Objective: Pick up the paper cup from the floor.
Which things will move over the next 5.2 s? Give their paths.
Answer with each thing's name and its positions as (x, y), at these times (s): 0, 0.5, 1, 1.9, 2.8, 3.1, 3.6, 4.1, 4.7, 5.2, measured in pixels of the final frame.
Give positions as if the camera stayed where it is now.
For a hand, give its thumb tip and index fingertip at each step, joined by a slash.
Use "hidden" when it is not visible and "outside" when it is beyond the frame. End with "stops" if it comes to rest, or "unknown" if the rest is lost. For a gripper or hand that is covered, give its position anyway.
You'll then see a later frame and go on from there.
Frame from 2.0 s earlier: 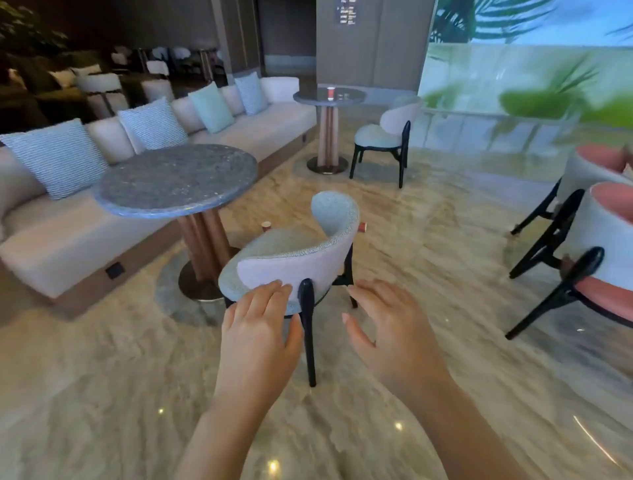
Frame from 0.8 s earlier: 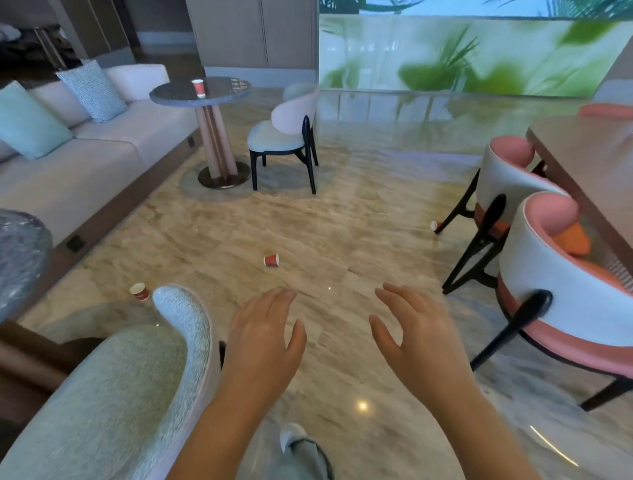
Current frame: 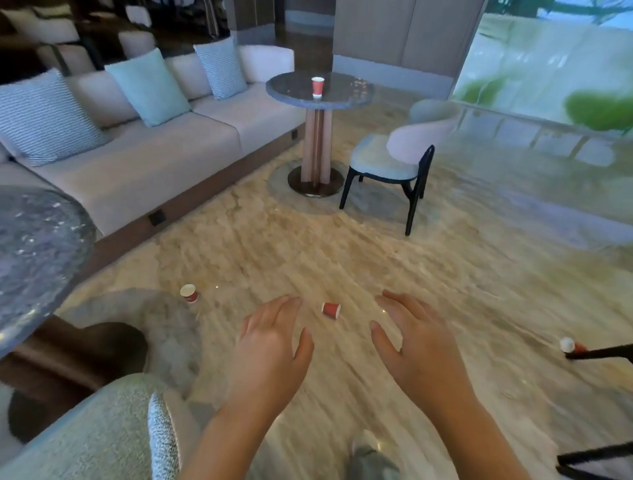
red paper cup: (189, 293) (189, 293) (189, 293) (189, 293) (189, 293) (189, 293) (189, 292) (188, 292) (198, 272) (229, 254)
left hand: (304, 330)/(299, 299) (289, 218)/(278, 202) (200, 196)/(187, 187) (159, 186)/(146, 179) (184, 279)/(170, 278) (192, 292)/(173, 292) (198, 290)/(179, 294) (197, 290)/(180, 292) (207, 273)/(192, 269) (236, 258)/(225, 249)
right hand: (373, 325)/(373, 301) (335, 195)/(332, 183) (238, 167)/(235, 160) (182, 172)/(177, 167) (196, 264)/(193, 258) (197, 273)/(194, 270) (198, 278)/(194, 274) (198, 278)/(194, 274) (213, 266)/(210, 260) (245, 257)/(245, 250)

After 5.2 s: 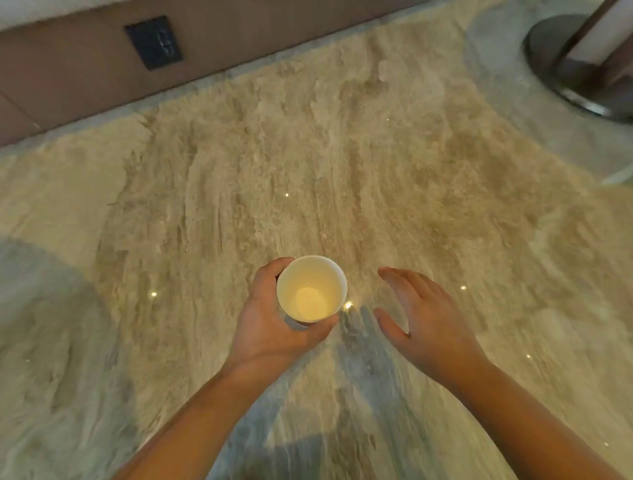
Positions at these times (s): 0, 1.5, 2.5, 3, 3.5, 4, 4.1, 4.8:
red paper cup: (312, 289) outside outside (613, 456) (431, 361) (398, 356) (407, 360) (419, 359)
red paper cup: hidden outside outside outside (494, 378) (460, 374) (466, 378) (464, 373)
left hand: (339, 323)/(303, 265) outside outside outside/(614, 420) (440, 406)/(428, 331) (402, 393)/(403, 329) (413, 398)/(410, 330) (425, 395)/(422, 331)
right hand: (374, 311)/(380, 272) outside outside outside (479, 396)/(494, 352) (445, 391)/(469, 342) (455, 394)/(487, 348) (479, 389)/(484, 386)

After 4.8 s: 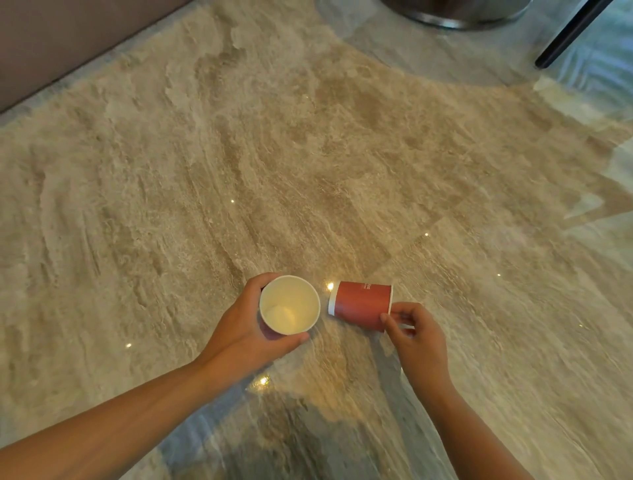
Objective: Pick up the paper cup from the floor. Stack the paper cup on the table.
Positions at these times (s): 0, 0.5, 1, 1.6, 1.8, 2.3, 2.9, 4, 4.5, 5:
red paper cup: (289, 306) (304, 315) (302, 321) (302, 323) (300, 323) (302, 320) (325, 322) outside hidden hidden
red paper cup: (361, 305) (381, 280) (349, 289) (331, 302) (328, 303) (323, 308) (349, 312) hidden hidden hidden
left hand: (311, 339)/(288, 278) (323, 350)/(306, 283) (325, 353)/(314, 287) (331, 355)/(319, 281) (334, 356)/(320, 280) (339, 351)/(326, 280) (362, 360)/(350, 279) unknown
right hand: (382, 315)/(386, 310) (400, 297)/(403, 295) (370, 308)/(370, 303) (349, 327)/(344, 319) (344, 329)/(338, 322) (340, 341)/(328, 334) (363, 351)/(366, 286) outside/(564, 99) unknown

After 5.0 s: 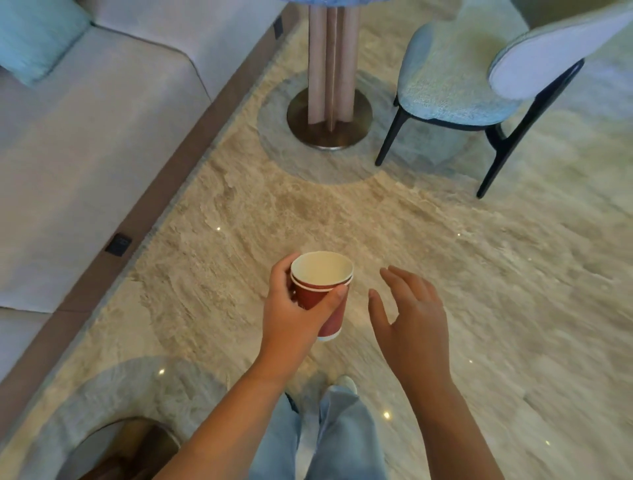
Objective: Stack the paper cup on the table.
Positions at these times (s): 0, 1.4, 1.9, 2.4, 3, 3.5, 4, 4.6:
red paper cup: (321, 306) (183, 42) outside outside outside outside outside outside
red paper cup: (321, 278) (180, 18) outside outside outside outside outside outside
left hand: (346, 294)/(308, 251) (186, 16)/(167, 11) outside outside outside outside outside outside
right hand: (371, 293)/(381, 272) outside outside outside outside outside outside outside

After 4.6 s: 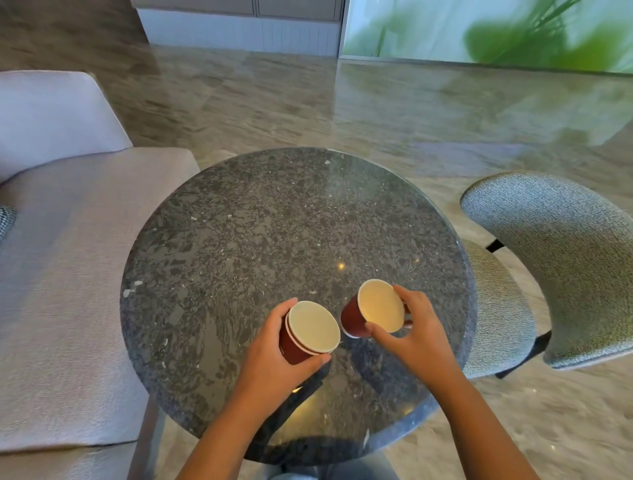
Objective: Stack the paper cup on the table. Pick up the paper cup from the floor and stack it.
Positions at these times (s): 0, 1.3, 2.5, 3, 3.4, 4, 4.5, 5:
red paper cup: (302, 340) (318, 324) (344, 349) (449, 373) outside outside outside outside
red paper cup: (311, 330) (328, 318) (353, 337) (459, 358) outside outside hidden outside
red paper cup: (373, 310) (347, 311) (359, 327) (455, 343) (624, 446) outside outside outside
left hand: (330, 358)/(303, 302) (359, 356)/(336, 283) (373, 369)/(355, 298) (485, 388)/(454, 315) outside outside unknown
right hand: (365, 326)/(390, 283) (355, 337)/(355, 280) (387, 348)/(379, 309) (493, 388)/(494, 354) outside outside unknown

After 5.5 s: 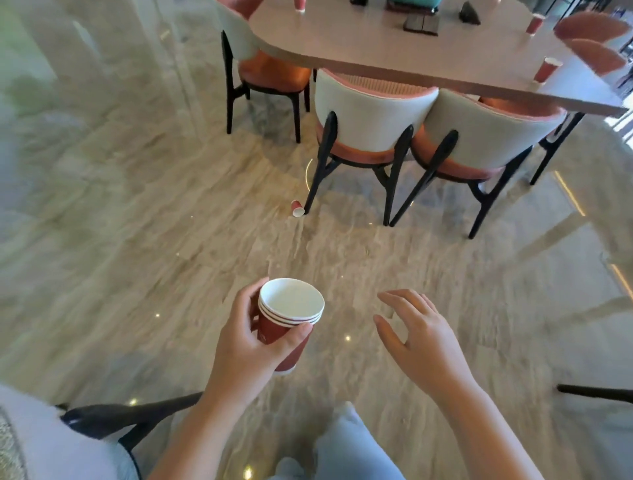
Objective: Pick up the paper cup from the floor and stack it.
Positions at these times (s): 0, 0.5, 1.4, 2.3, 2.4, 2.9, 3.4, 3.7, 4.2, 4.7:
red paper cup: (284, 333) (276, 156) (222, 61) (252, 151) (255, 161) (265, 187) (273, 198) (270, 202) stops
red paper cup: (288, 316) (278, 147) (224, 57) (253, 147) (255, 158) (266, 185) (275, 196) (271, 200) stops
red paper cup: (292, 302) (279, 139) (226, 54) (253, 145) (256, 155) (267, 183) (275, 195) (272, 199) stops
left hand: (309, 332)/(275, 280) (292, 150)/(266, 131) (234, 60)/(219, 49) (262, 150)/(248, 142) (263, 161)/(251, 153) (273, 188)/(264, 180) (281, 200)/(272, 192) (277, 204)/(269, 195) stops
right hand: (376, 319)/(379, 297) (330, 171)/(330, 161) (261, 83)/(262, 81) (286, 160)/(284, 156) (288, 169)/(286, 166) (294, 192)/(293, 192) (301, 203)/(300, 202) (299, 208)/(298, 205) (299, 206)/(299, 205) (293, 199)/(292, 199)

